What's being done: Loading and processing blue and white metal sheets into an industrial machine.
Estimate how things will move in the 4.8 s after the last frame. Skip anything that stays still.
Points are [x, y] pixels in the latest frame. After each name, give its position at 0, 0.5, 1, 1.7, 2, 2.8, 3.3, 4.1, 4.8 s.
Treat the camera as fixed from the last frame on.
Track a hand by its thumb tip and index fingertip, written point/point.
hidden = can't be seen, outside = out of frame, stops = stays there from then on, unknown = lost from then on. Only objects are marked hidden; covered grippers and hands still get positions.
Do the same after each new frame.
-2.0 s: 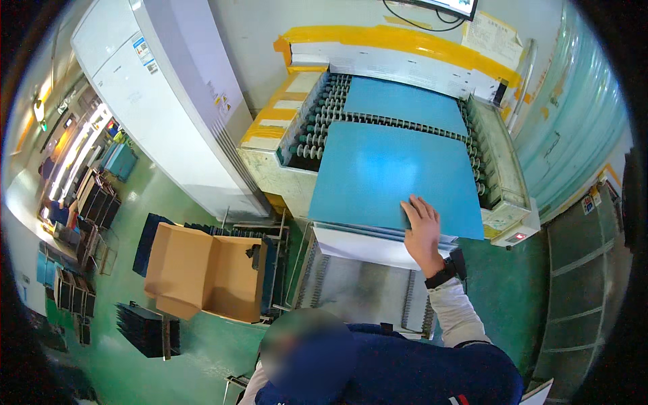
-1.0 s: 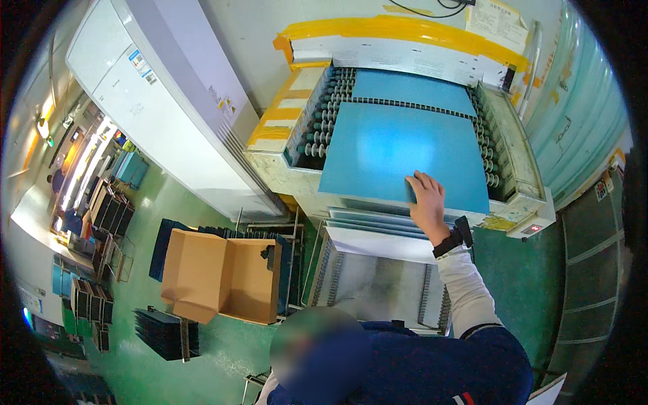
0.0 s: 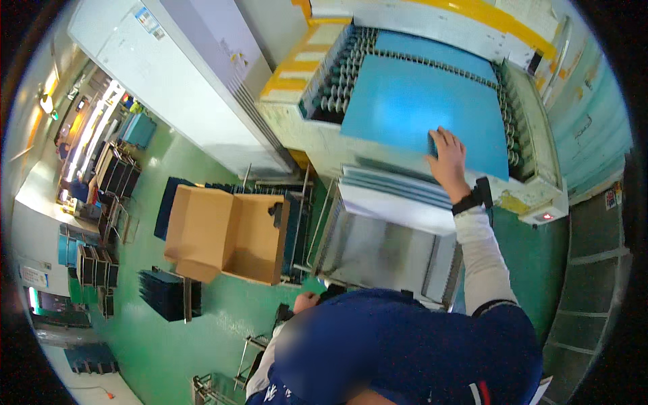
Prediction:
left hand: [318, 295]/[315, 296] [320, 296]/[316, 298] [322, 296]/[318, 297] [328, 296]/[323, 297] [330, 298]/[325, 299] [359, 295]/[355, 290] [349, 283]/[340, 271] [356, 294]/[350, 277] [353, 287]/[348, 268]
right hand: [430, 158]/[433, 132] [404, 207]/[406, 185] [405, 218]/[407, 202] [427, 208]/[431, 199] stops

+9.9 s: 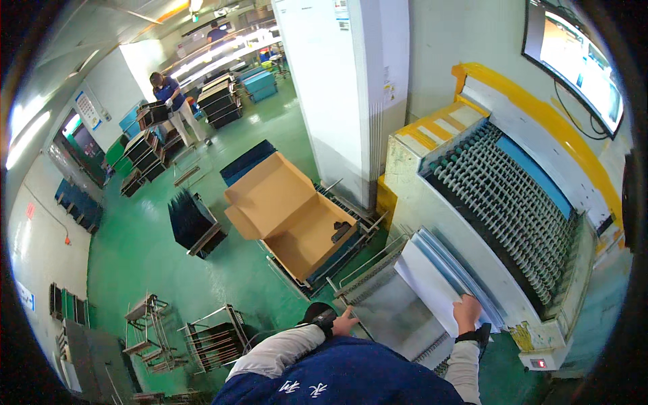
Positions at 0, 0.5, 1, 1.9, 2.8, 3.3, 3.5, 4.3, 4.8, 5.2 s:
blue and white metal sheet: [433, 286] [435, 285] [464, 274] [535, 191] [526, 195] [525, 194] [527, 190] [530, 182] stops
blue and white metal sheet: hidden hidden [455, 288] [455, 288] [455, 288] [455, 288] [455, 288] [455, 288] [433, 289] [433, 287]
left hand: [351, 339]/[360, 320] [350, 339]/[358, 320] [352, 338]/[360, 321] [345, 337]/[354, 320] [377, 288]/[375, 268] [372, 290]/[368, 271] [372, 287]/[367, 269] [365, 298]/[357, 282] [367, 314]/[359, 301] [370, 311]/[362, 296]
right hand: [456, 304]/[462, 300] [454, 305]/[461, 300] [500, 300]/[508, 295] [553, 234]/[556, 223] [511, 224]/[522, 218] [513, 225]/[524, 219] [516, 221]/[526, 219] [441, 292]/[449, 279] [460, 291]/[469, 282] [467, 289]/[474, 287]

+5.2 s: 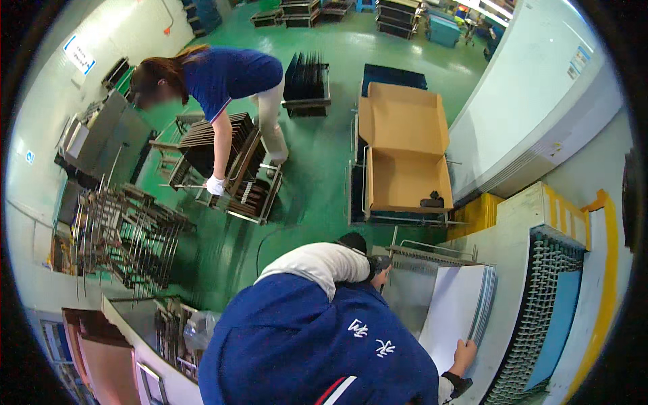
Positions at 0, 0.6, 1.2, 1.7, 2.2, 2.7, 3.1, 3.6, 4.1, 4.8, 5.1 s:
blue and white metal sheet: [453, 316] [454, 315] [454, 313] [459, 316] [524, 330] hidden [534, 335] [539, 329] [544, 331] [546, 333] [555, 334]
left hand: [384, 280]/[391, 263] [383, 281]/[389, 264] [384, 283]/[389, 267] [357, 291]/[377, 281] [356, 289]/[375, 280] stops
right hand: [460, 342]/[464, 346] [460, 341]/[464, 345] [459, 341]/[465, 345] [456, 341]/[459, 346] [506, 393]/[506, 391] outside [501, 363]/[516, 356] [499, 343]/[519, 345] [508, 346]/[523, 348] [516, 341]/[524, 342] [473, 328]/[482, 326]

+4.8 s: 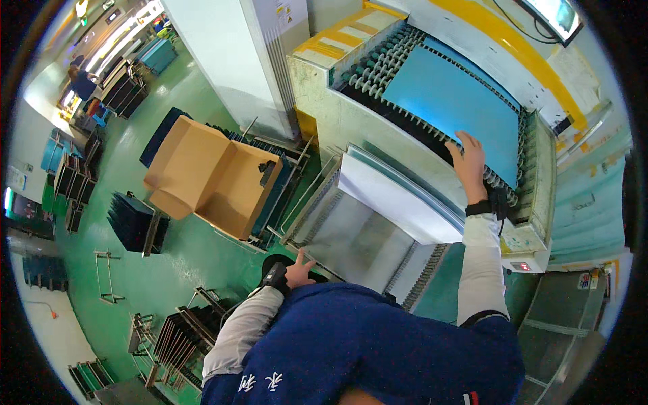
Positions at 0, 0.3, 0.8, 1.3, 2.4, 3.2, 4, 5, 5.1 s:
blue and white metal sheet: [458, 109] [471, 91] stops
blue and white metal sheet: [395, 201] [385, 199] [384, 196] [384, 197] [416, 181] [514, 125] [439, 152] [451, 140] [451, 140]
left hand: [313, 284]/[315, 261] [314, 284]/[316, 261] [319, 282]/[321, 259] [318, 281]/[320, 257] [322, 253]/[309, 241] [313, 281]/[313, 259] stops
right hand: [449, 146]/[456, 135] [405, 192]/[409, 180] [410, 204]/[416, 198] [409, 204]/[416, 200] [464, 191]/[473, 184] [531, 209]/[539, 196] [436, 207]/[441, 183] [441, 185]/[449, 165] [441, 185]/[449, 165]

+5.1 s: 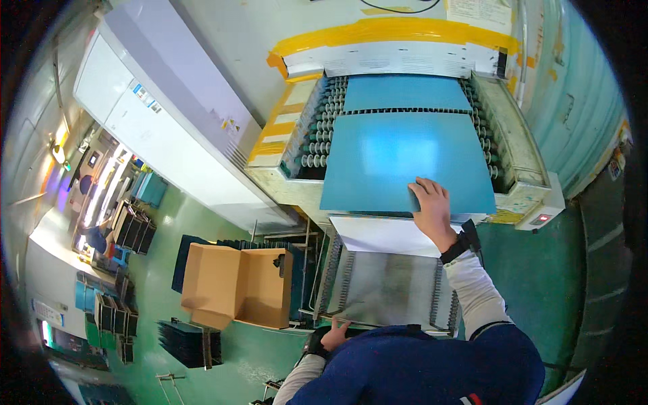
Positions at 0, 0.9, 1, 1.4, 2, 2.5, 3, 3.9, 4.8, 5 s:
blue and white metal sheet: [406, 162] [409, 151] [410, 150] [408, 146] [407, 140] [401, 135] [398, 134] [388, 131] stops
left hand: [356, 340]/[349, 322] [354, 340]/[351, 322] [355, 338]/[353, 321] [358, 329]/[353, 314] [358, 318]/[352, 303] [356, 337]/[353, 320] [358, 339]/[352, 319] [358, 341]/[352, 321] [363, 337]/[356, 319] [367, 332]/[361, 314]
right hand: [418, 206]/[413, 186] [416, 200]/[415, 177] [415, 200]/[414, 176] [413, 198]/[414, 172] [403, 192]/[411, 166] [403, 176]/[408, 154] [404, 169]/[409, 149] [397, 246]/[393, 231] [403, 225]/[406, 222] [407, 221]/[409, 217]

